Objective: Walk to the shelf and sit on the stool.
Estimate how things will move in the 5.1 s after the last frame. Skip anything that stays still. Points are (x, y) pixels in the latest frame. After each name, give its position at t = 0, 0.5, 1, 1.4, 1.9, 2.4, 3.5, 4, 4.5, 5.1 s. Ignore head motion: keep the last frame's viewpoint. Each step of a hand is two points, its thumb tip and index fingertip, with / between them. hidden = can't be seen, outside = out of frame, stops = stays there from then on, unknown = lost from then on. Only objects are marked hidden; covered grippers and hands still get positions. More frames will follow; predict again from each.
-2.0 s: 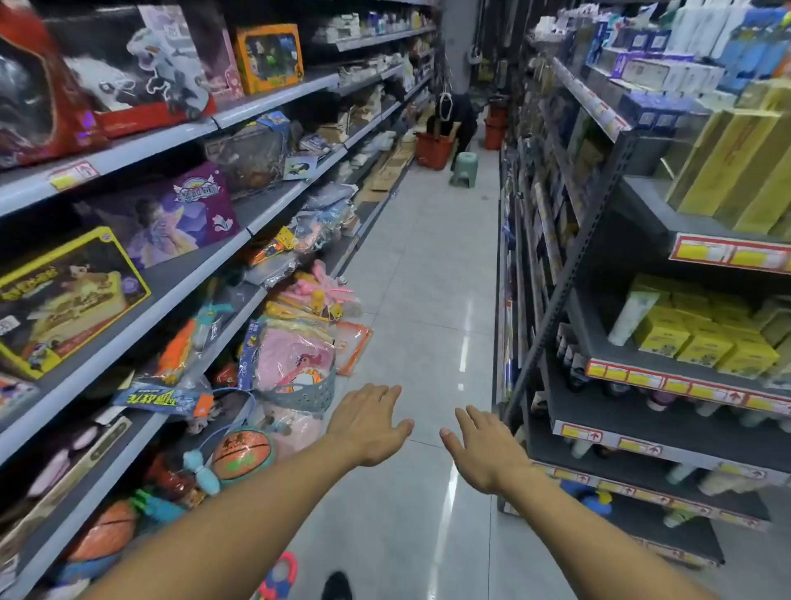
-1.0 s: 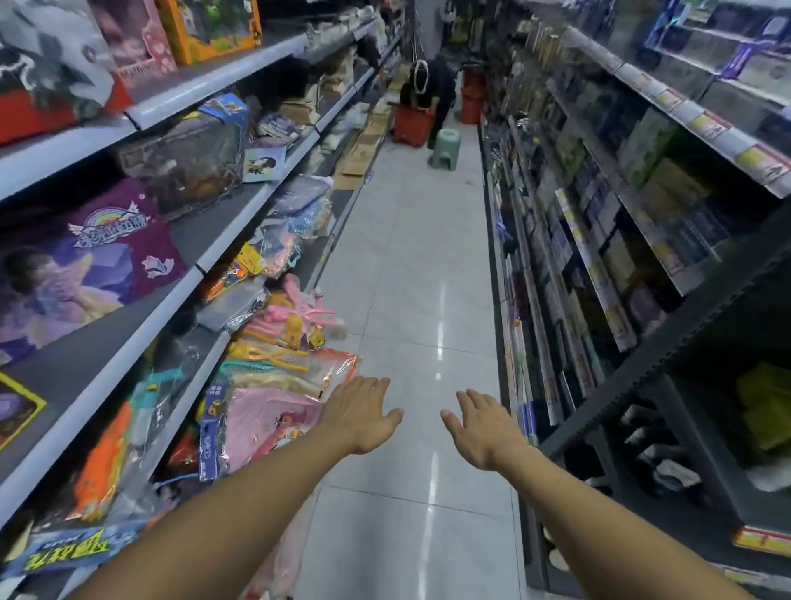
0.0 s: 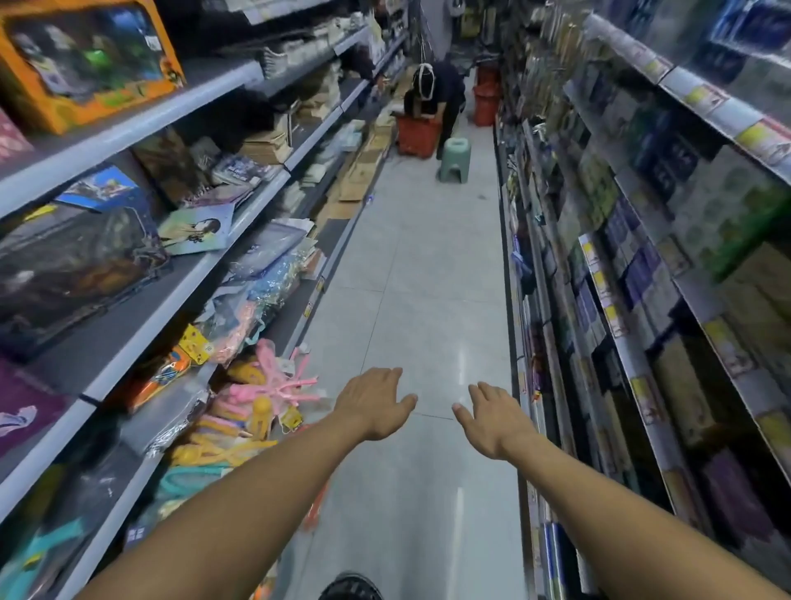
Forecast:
left hand: (413, 392)/(396, 365) (393, 291)/(382, 280) (391, 239)/(386, 235) (426, 211)/(418, 209) (458, 178)/(449, 176) (465, 150)/(458, 149) (471, 108)/(464, 108) (472, 94)/(464, 95) (458, 85)/(452, 87) (454, 76)/(449, 79)
right hand: (458, 402)/(474, 388) (433, 308)/(450, 303) (425, 248)/(439, 250) (453, 220)/(465, 224) (484, 187)/(491, 190) (481, 167)/(488, 171) (491, 117)/(497, 120) (492, 102)/(496, 106) (478, 94)/(483, 97) (470, 84)/(475, 86)

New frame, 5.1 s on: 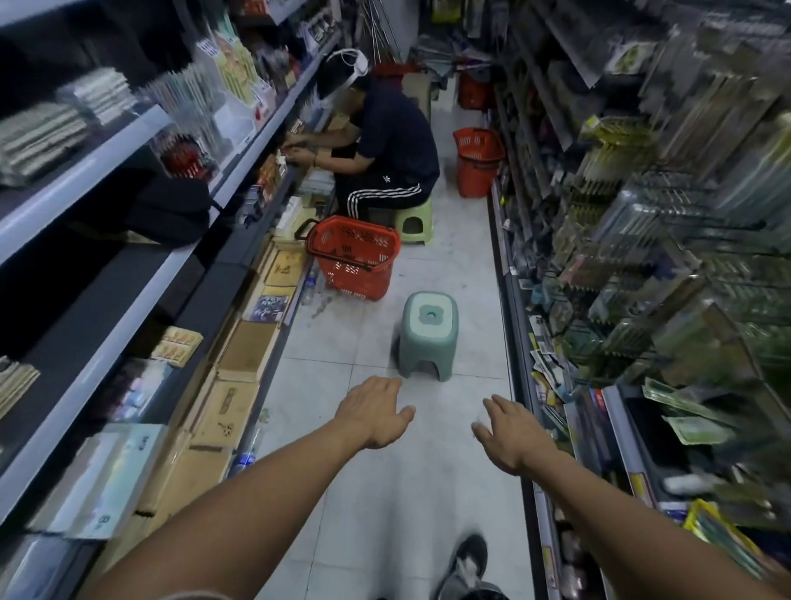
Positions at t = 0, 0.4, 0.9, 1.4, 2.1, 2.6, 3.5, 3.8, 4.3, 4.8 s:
left hand: (412, 403)/(396, 374) (450, 322)/(432, 309) (472, 270)/(455, 258) (468, 230)/(455, 223) (515, 218)/(511, 214) (587, 230)/(582, 226) (594, 230)/(586, 234) (575, 221)/(568, 227) (543, 257)/(543, 264) (518, 312)/(513, 313)
right hand: (475, 419)/(489, 395) (506, 338)/(515, 325) (520, 290)/(525, 282) (506, 257)/(515, 252) (536, 253)/(552, 260) (590, 257)/(605, 265) (589, 248)/(588, 270) (571, 239)/(567, 259) (546, 275)/(546, 292) (517, 325)/(515, 339)

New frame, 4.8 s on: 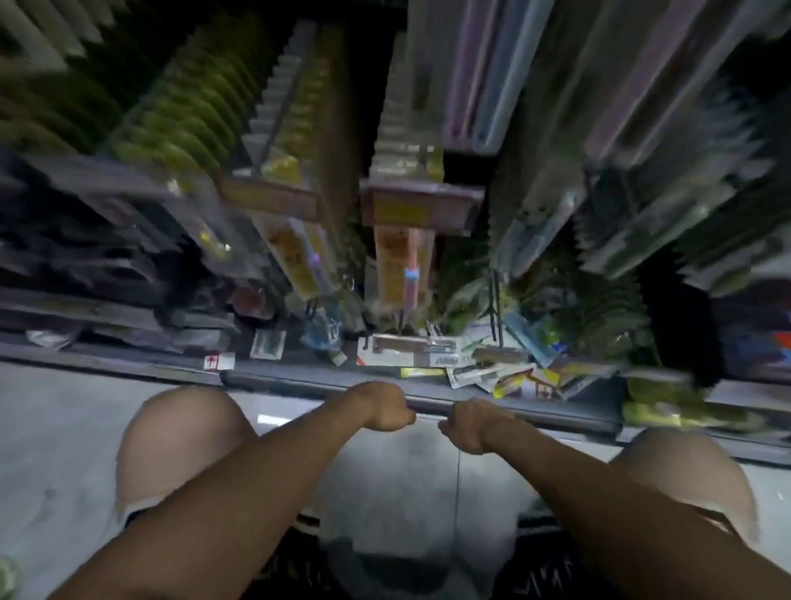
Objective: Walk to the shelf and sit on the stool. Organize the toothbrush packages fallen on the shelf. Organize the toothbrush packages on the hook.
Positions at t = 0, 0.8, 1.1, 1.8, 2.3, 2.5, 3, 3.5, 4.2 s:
pink and blue toothbrush twin pack: (480, 68) (480, 68) (480, 68) (480, 68) (480, 68) (480, 68) (480, 68) outside outside
pink and grey toothbrush twin pack: (643, 68) (643, 68) (643, 68) (643, 68) (643, 68) (643, 68) (643, 68) outside outside
left hand: (414, 416)/(400, 419) (416, 412)/(400, 422) (410, 425)/(404, 423) (427, 412)/(424, 403) (472, 264)/(481, 269) (457, 124)/(470, 153) outside outside outside
right hand: (438, 420)/(458, 424) (455, 427)/(470, 428) (457, 448)/(473, 444) (486, 449)/(506, 446) (553, 289)/(553, 297) (599, 167)/(604, 184) (647, 17)/outside (638, 13)/outside (663, 16)/outside

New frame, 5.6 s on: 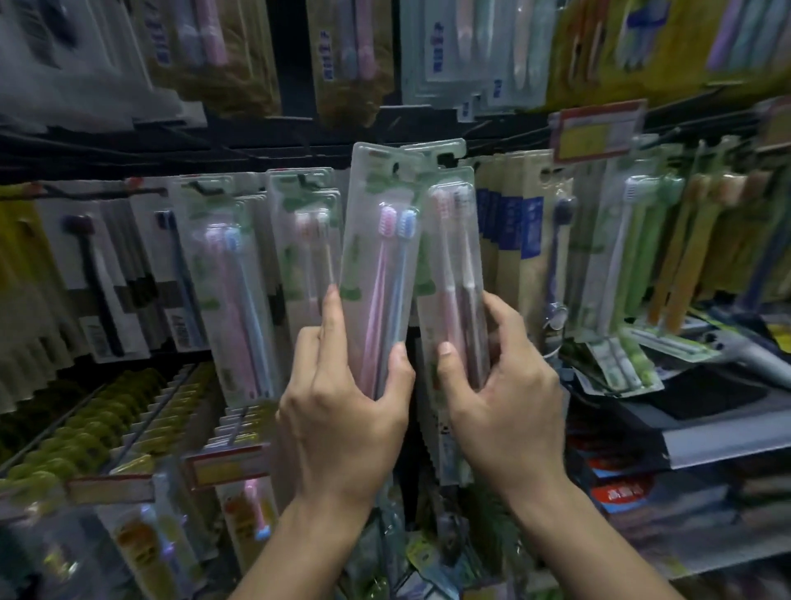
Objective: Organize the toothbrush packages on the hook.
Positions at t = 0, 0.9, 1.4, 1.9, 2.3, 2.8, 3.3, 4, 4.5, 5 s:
pink and blue toothbrush twin pack: (377, 278) (393, 272) (388, 257) (378, 242) (375, 240) (374, 240) (373, 247) stops
pink and grey toothbrush twin pack: (449, 275) (461, 275) (436, 256) (423, 242) stops
left hand: (394, 341)/(321, 286) (423, 317)/(344, 270) (421, 295)/(350, 257) (399, 283)/(340, 252) (391, 278)/(337, 250) (393, 301)/(338, 260) (408, 310)/(349, 265) (407, 316)/(385, 268) (401, 330)/(414, 291) (273, 367)/(288, 352)
right hand: (447, 341)/(482, 292) (458, 332)/(492, 288) (434, 303)/(465, 269) (415, 286)/(445, 266) (424, 286)/(450, 263) (422, 291)/(454, 265) (433, 289)/(448, 292) (426, 288)/(454, 256) (423, 292)/(425, 278) (357, 317)/(369, 303)

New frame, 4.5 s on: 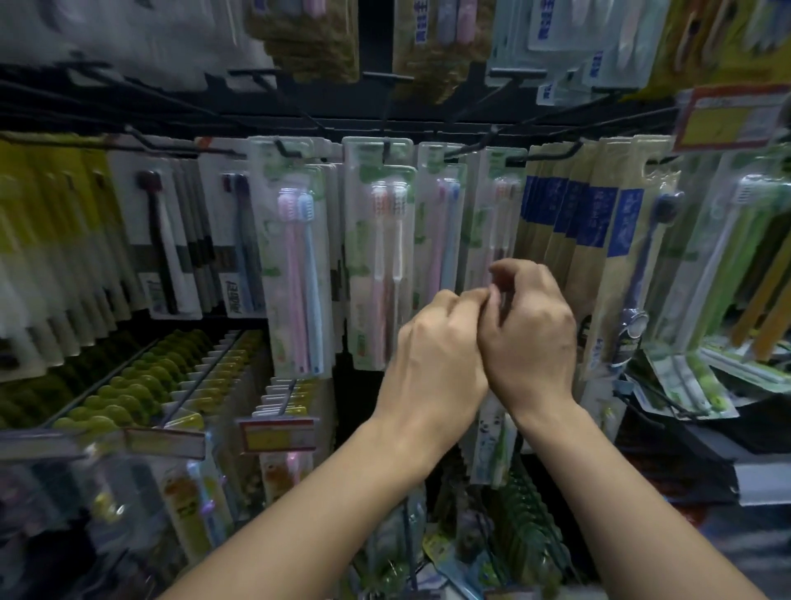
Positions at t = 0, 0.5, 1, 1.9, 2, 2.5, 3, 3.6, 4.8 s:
pink and blue toothbrush twin pack: (294, 257) (294, 257) (294, 257) (293, 247) (293, 248) (293, 255) (275, 242) (355, 244) (455, 251)
pink and grey toothbrush twin pack: (381, 252) (381, 252) (381, 252) (386, 250) (386, 249) (387, 251) (384, 245) (446, 239) (547, 251)
left hand: (479, 320)/(489, 281) (337, 342)/(354, 328) (322, 308)/(254, 287) (311, 300)/(265, 281) (309, 303)/(264, 284) (273, 305)/(263, 297) (303, 299)/(238, 283) (358, 310)/(283, 257) (476, 298)/(402, 246)
right hand: (495, 283)/(498, 268) (426, 300)/(438, 287) (353, 305)/(421, 273) (368, 302)/(419, 278) (370, 301)/(420, 276) (379, 304)/(427, 277) (368, 302)/(422, 271) (416, 294)/(468, 267) (531, 292)/(575, 265)

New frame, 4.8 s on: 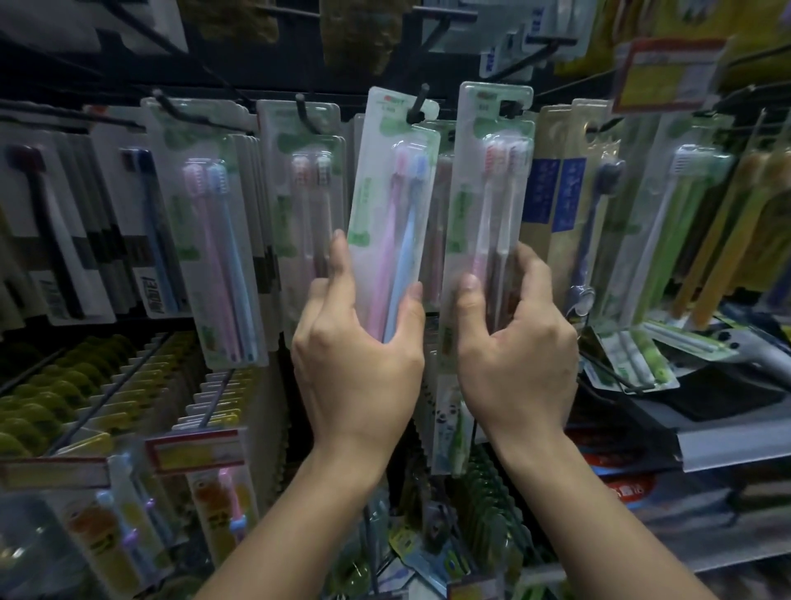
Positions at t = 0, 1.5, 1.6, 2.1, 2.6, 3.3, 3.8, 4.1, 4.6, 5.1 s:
pink and blue toothbrush twin pack: (389, 229) (382, 207) (382, 206) (393, 204) (387, 202) stops
pink and grey toothbrush twin pack: (487, 225) (447, 211) (450, 210) (461, 204) (459, 205) (454, 202) stops
left hand: (414, 281)/(328, 225) (433, 265)/(401, 203) (432, 266)/(402, 199) (422, 268)/(412, 172) (422, 262)/(388, 184) (417, 255)/(403, 174) (415, 258)/(404, 174) (414, 258)/(400, 172) (430, 277)/(430, 187) (414, 285)/(423, 218)
right hand: (473, 271)/(518, 241) (444, 262)/(477, 219) (437, 262)/(471, 215) (439, 264)/(454, 195) (437, 270)/(457, 199) (440, 264)/(454, 194) (437, 260)/(457, 196) (437, 264)/(457, 199) (440, 271)/(475, 212) (427, 279)/(449, 222)

